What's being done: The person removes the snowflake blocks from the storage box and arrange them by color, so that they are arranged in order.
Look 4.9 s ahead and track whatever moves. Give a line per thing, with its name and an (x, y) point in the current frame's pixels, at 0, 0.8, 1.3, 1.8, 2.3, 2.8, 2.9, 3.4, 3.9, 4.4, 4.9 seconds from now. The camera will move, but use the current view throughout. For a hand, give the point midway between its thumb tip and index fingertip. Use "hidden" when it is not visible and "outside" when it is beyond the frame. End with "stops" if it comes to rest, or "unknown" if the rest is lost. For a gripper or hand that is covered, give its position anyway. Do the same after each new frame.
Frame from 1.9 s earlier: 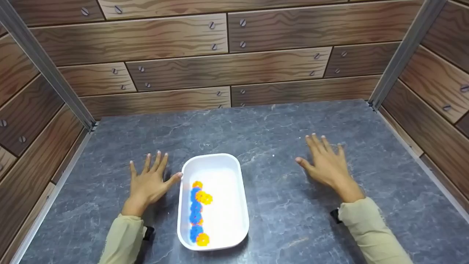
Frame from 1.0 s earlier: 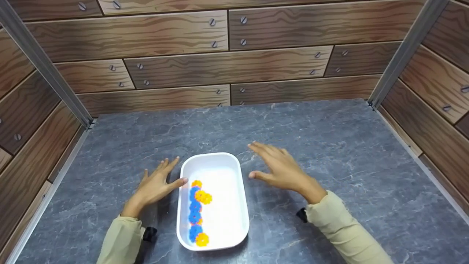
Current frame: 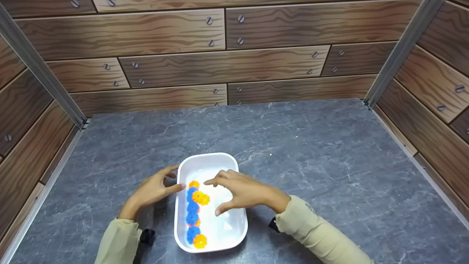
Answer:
orange snowflake block: (200, 241) (200, 241) (200, 241) (200, 241) (200, 241) (200, 241) (200, 241) (202, 242) (200, 238) (199, 233) (208, 200)
right hand: (216, 199) (212, 227) (211, 235) (211, 239) (210, 240) (210, 241) (210, 242) (211, 244) (208, 239) (208, 233) (217, 201)

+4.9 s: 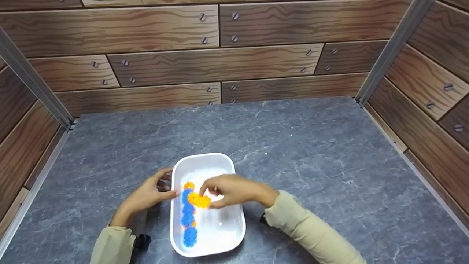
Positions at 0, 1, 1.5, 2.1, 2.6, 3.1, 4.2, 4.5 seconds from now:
orange snowflake block: (204, 202) (246, 168) (250, 172) (252, 176) stops
right hand: (213, 202) (253, 171) (256, 176) (258, 179) (258, 179) (254, 169) (214, 196) (208, 207)

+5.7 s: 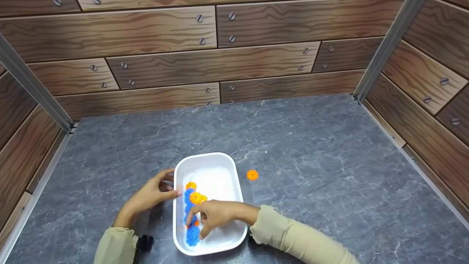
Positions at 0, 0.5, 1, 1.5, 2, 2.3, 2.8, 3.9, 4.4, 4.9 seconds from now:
blue snowflake block: (193, 233) (193, 233) (193, 233) (195, 234) (197, 233) (199, 228) (208, 212) (239, 174) (252, 181) (259, 190)
right hand: (204, 232) (203, 234) (204, 236) (205, 235) (206, 235) (207, 230) (215, 214) (245, 178) (258, 185) (265, 193)

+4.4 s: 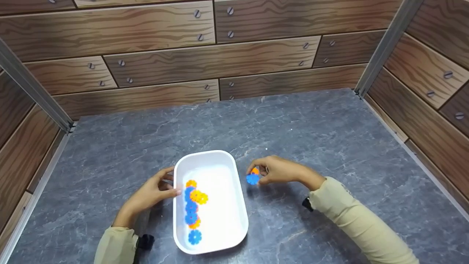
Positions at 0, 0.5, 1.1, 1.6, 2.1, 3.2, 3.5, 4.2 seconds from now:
blue snowflake block: (253, 179) (260, 187) (260, 194) (261, 195) (261, 195) (261, 195) (261, 195) hidden
right hand: (258, 182) (266, 190) (266, 197) (267, 194) (268, 183) (235, 183) (221, 189) (203, 213)

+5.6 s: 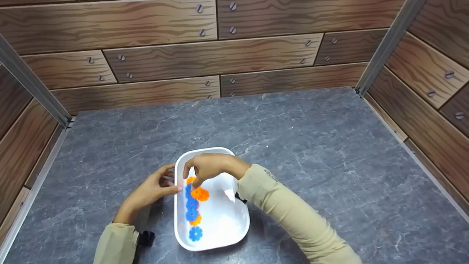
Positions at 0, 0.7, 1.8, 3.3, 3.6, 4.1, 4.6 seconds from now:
right hand: (198, 186) (197, 186) (205, 192) (207, 194) (207, 194) (206, 195) (201, 191)

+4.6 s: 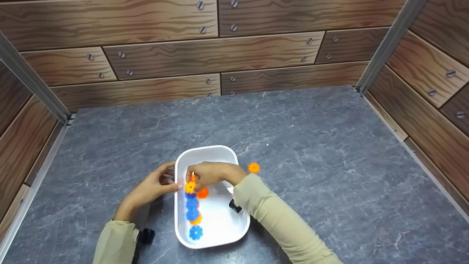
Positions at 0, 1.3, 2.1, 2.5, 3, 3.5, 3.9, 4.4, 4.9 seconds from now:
orange snowflake block: (191, 188) (240, 155) (262, 159) (268, 162) stops
right hand: (202, 188) (247, 159) (269, 162) (274, 164) (277, 166) (278, 166) (276, 166) (276, 162) (269, 160)

